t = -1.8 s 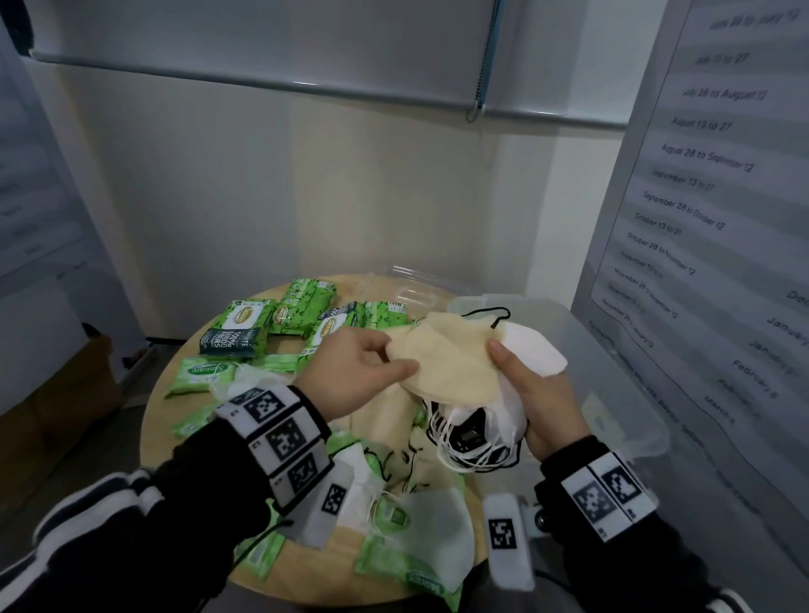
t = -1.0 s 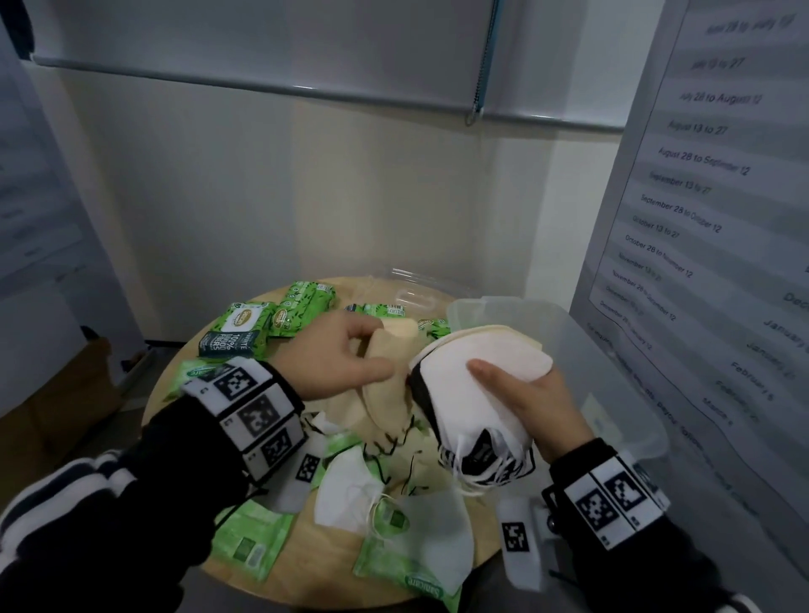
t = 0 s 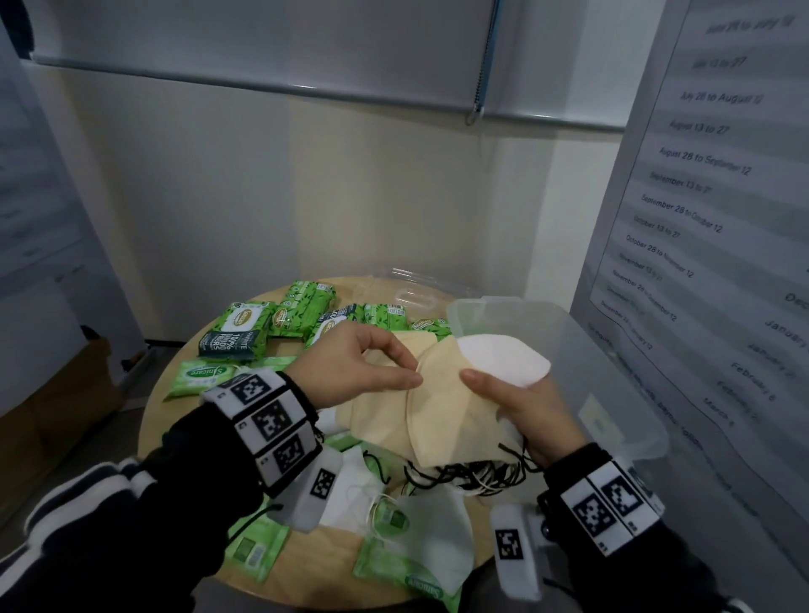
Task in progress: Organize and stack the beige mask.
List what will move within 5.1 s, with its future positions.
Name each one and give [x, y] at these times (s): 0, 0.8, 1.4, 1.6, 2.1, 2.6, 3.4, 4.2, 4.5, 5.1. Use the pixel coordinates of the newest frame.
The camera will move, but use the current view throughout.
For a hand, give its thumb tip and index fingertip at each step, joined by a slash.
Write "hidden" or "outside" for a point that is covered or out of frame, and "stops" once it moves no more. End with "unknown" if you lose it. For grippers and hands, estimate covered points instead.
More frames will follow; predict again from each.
stack of beige, white and black masks: [480, 402] [489, 397] [461, 427] [440, 428] [452, 414] [466, 420] [457, 415] [458, 422] [468, 409] [476, 400]
bunch of beige masks with black loops: [394, 404] [406, 404] [426, 418] [433, 422] [448, 401] [402, 356] [457, 396] [465, 399] [484, 390] [493, 380]
beige mask with black loops: hidden hidden hidden hidden hidden hidden [281, 398] [281, 398] [312, 387] [328, 376]
left hand: [423, 379]/[414, 369] [400, 367]/[376, 366] [423, 367]/[437, 348] [445, 374]/[454, 358] [438, 391]/[447, 369] [387, 334]/[406, 327] [439, 361]/[436, 363] [425, 430]/[412, 448] [320, 401]/[310, 376] [335, 373]/[327, 374]
right hand: [466, 378]/[472, 348] [474, 364]/[476, 349] [483, 341]/[438, 360] [438, 390]/[427, 379] [443, 373]/[436, 369] [481, 349]/[459, 356] [498, 335]/[444, 360] [448, 395]/[456, 384] [460, 382]/[471, 371] [478, 371]/[478, 360]

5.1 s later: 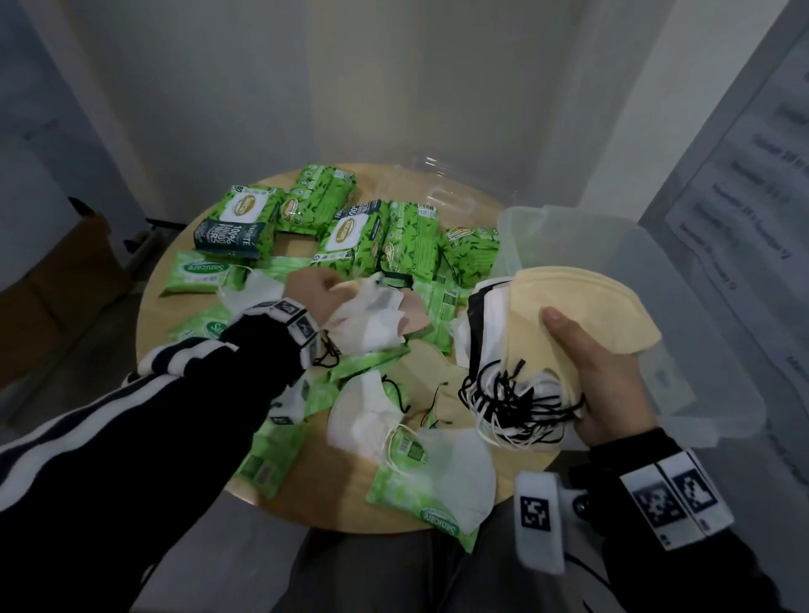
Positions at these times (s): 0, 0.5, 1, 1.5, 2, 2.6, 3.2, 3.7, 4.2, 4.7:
stack of beige, white and black masks: [537, 348] [544, 351] [555, 349] [525, 362] [562, 362] [569, 344] [577, 341] [594, 336] [588, 334] [588, 333]
bunch of beige masks with black loops: [565, 326] [572, 327] [589, 327] [543, 332] hidden hidden hidden hidden hidden hidden
beige mask with black loops: [348, 293] [392, 344] [396, 300] [408, 172] [515, 274] [524, 275] [487, 215] [551, 400] [535, 376] [529, 357]
beige mask with black loops: [423, 382] [443, 400] [407, 369] [429, 269] [524, 387] [528, 384] [510, 336] [585, 307] [574, 288] [572, 287]
white mask with white loops: hidden hidden hidden [415, 338] [498, 434] [505, 444] [507, 422] [501, 443] [497, 428] [501, 420]
left hand: [355, 287]/[345, 286] [451, 405]/[441, 354] [402, 345]/[409, 337] [420, 224]/[444, 207] [511, 336]/[470, 221] [481, 235]/[488, 236] [451, 156]/[460, 152] [535, 344]/[526, 264] [506, 299]/[506, 246] [478, 251]/[500, 228]
right hand: [549, 313]/[546, 295] [554, 313]/[553, 298] [573, 312]/[569, 297] [527, 325]/[528, 313] [546, 320]/[512, 303] [520, 339]/[519, 291] [519, 345]/[535, 303] [538, 337]/[538, 288] [537, 325]/[543, 284] [542, 324]/[548, 290]

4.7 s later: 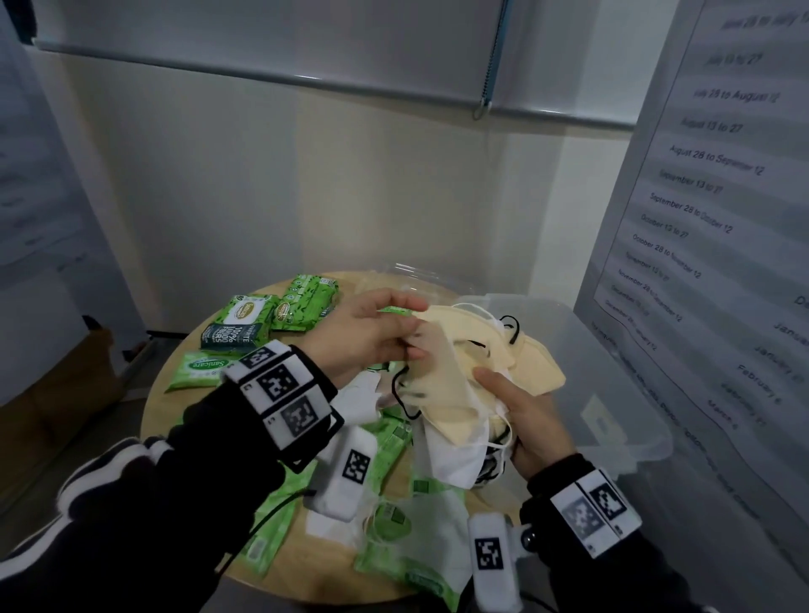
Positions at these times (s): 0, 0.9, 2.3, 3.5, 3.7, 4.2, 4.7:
stack of beige, white and black masks: [508, 379] [473, 416] [482, 405] [504, 387] [503, 386] [498, 382] [492, 384]
beige mask with black loops: [442, 379] [455, 346] [451, 393] [445, 327] [444, 317] [374, 373] [398, 410]
beige mask with black loops: [470, 339] hidden hidden [432, 394] [429, 389] [443, 387] [441, 398]
white mask with white loops: [455, 455] [454, 385] [456, 471] [467, 462] [469, 461] [467, 471] [470, 494]
left hand: [416, 323]/[427, 308] [449, 359]/[458, 368] [427, 434]/[455, 404] [425, 299]/[431, 317] [432, 276]/[435, 293] [440, 327]/[424, 321] [455, 350]/[443, 346]
right hand: [472, 374]/[479, 352] [464, 384]/[460, 358] [467, 378]/[461, 373] [479, 367]/[464, 358] [473, 372]/[466, 361] [469, 377]/[461, 359] [461, 392]/[452, 361]

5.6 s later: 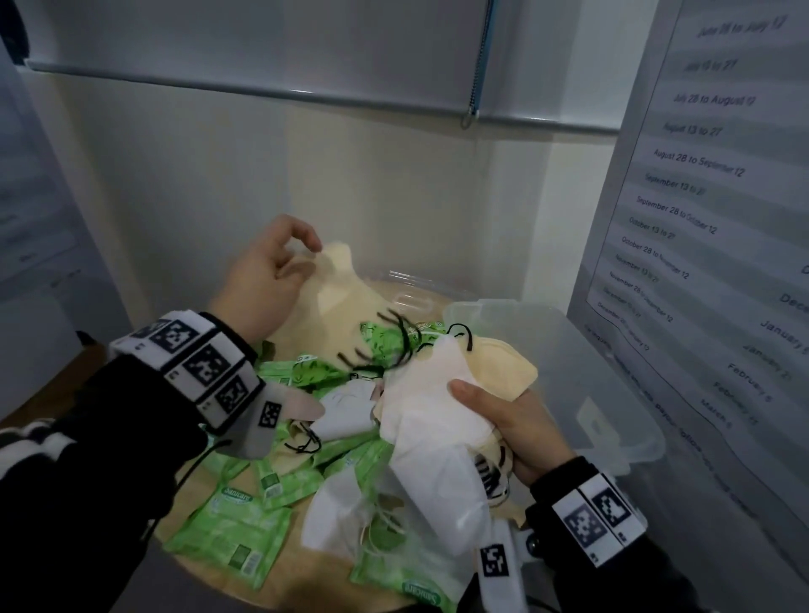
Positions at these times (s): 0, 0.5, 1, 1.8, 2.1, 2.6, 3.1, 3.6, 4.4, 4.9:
stack of beige, white and black masks: [480, 392] [464, 423] [460, 427] [460, 427] [457, 423] [466, 420] [464, 421] [456, 425] [462, 418] [463, 416]
beige mask with black loops: [329, 310] [399, 338] [437, 333] [381, 295] [373, 293] [338, 289] [424, 349] [426, 350] [420, 337] [416, 328]
beige mask with black loops: hidden hidden hidden hidden hidden hidden hidden hidden [395, 429] [402, 404]
white mask with white loops: [445, 490] [382, 605] stops
pale pinkish-white mask: [423, 392] [417, 421] [418, 432] [424, 366] [415, 374] [419, 383] [439, 390] [436, 375] [411, 357] [395, 346]
left hand: [310, 260]/[323, 252] [428, 382]/[419, 348] [455, 355]/[448, 352] [396, 294]/[393, 300] [384, 298]/[383, 304] [343, 283]/[355, 274] [470, 409]/[440, 360] [432, 397]/[428, 380] [427, 401]/[412, 400] [425, 364]/[422, 330]
right hand: [455, 389]/[452, 357] [434, 410]/[436, 365] [426, 407]/[432, 364] [459, 373]/[450, 359] [478, 358]/[451, 354] [462, 377]/[463, 362] [451, 379]/[445, 367] [452, 380]/[440, 377] [436, 392]/[441, 373] [453, 383]/[460, 359]

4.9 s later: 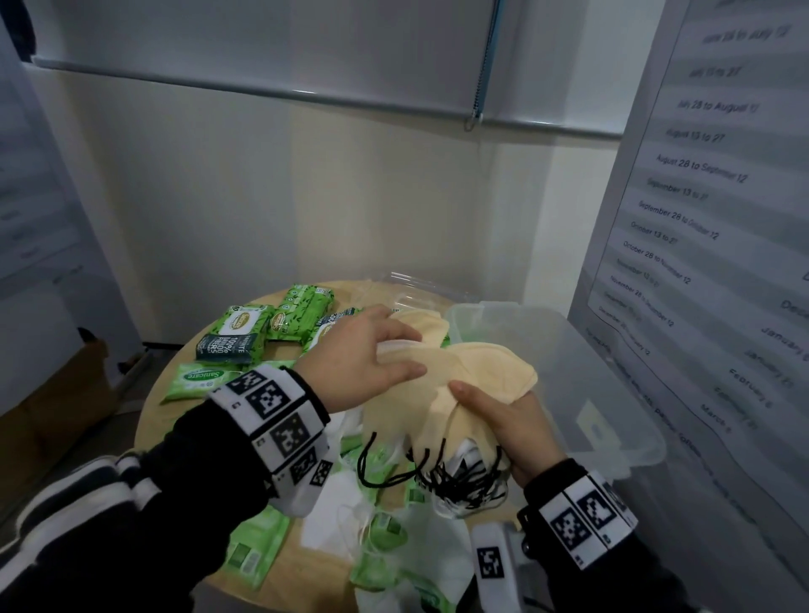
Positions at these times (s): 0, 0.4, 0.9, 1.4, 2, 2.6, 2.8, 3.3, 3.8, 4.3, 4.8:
stack of beige, white and black masks: [465, 417] [465, 417] [469, 420] [468, 418] [467, 415] [452, 416] [450, 424] [449, 427] [456, 428] [470, 434] [478, 436]
beige mask with black loops: [420, 329] [377, 290] [392, 408] [398, 422] [399, 415] [427, 398] [437, 407] [442, 411] [452, 405] [473, 404] [482, 403]
white mask with white loops: [386, 602] [386, 602] [386, 602] [386, 602] [386, 602] [386, 602] [386, 602] [386, 602] [386, 602] [386, 602] [405, 594]
left hand: [428, 365]/[425, 331] [374, 278]/[381, 270] [419, 388]/[429, 367] [441, 391]/[422, 374] [428, 376]/[429, 348] [439, 359]/[427, 344] [452, 367]/[436, 351] [396, 473]/[439, 340] [414, 447]/[435, 330] outside/[412, 591] [381, 595]/[366, 590]
right hand: [455, 385]/[462, 361] [456, 387]/[462, 363] [443, 396]/[450, 363] [449, 395]/[451, 362] [461, 371]/[454, 359] [478, 349]/[449, 359] [451, 375]/[443, 361] [449, 382]/[445, 370] [455, 386]/[446, 374] [476, 391]/[469, 379] [482, 390]/[475, 378]

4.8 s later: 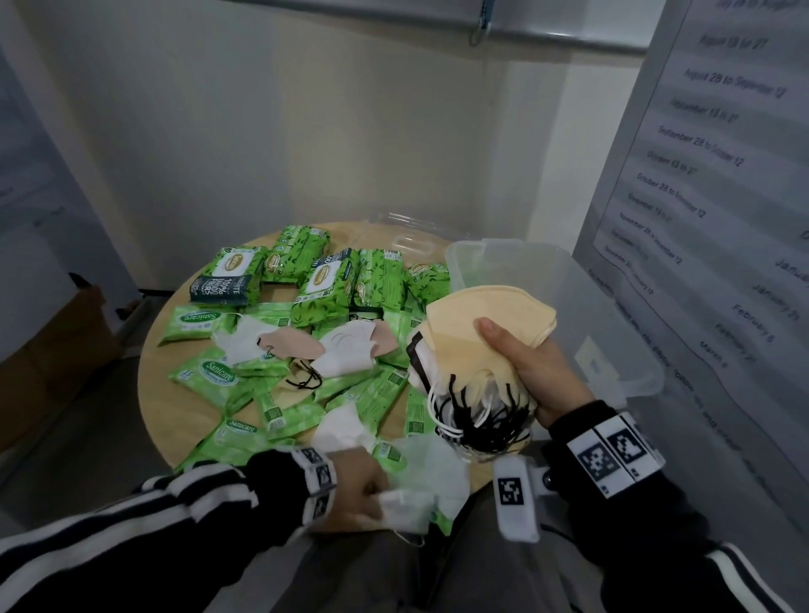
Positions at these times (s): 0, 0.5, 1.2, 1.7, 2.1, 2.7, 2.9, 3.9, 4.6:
stack of beige, white and black masks: [478, 367] [485, 356] [499, 360] [487, 344] [470, 362] [469, 363] [469, 364] [474, 375] [473, 372]
beige mask with black loops: [483, 335] [491, 325] [506, 330] [499, 319] hidden hidden hidden hidden hidden
white mask with white loops: [404, 508] [338, 470] [422, 484] [377, 213] [415, 260] [381, 220] [383, 209] [447, 275] [426, 275]
white folded mask: [344, 432] [362, 444] [433, 472] [394, 249] [429, 296] [393, 249] [388, 245] [457, 319] [448, 308]
white folded mask: [435, 470] [435, 470] [451, 455] [419, 251] [437, 318] [421, 311] [420, 309] hidden hidden
left hand: [383, 512]/[369, 508] [344, 453]/[339, 443] [431, 483]/[423, 441] [397, 243]/[391, 239] [430, 301]/[412, 292] [367, 223]/[359, 216] [383, 205]/[388, 200] [467, 389]/[460, 360] [473, 371]/[480, 342]
right hand: [483, 320]/[476, 310] [492, 311]/[484, 300] [511, 315]/[502, 305] [498, 311]/[506, 305] [511, 289]/[455, 300] [468, 321]/[465, 307] [468, 319]/[465, 306] [474, 323]/[463, 312] [471, 314]/[462, 311]

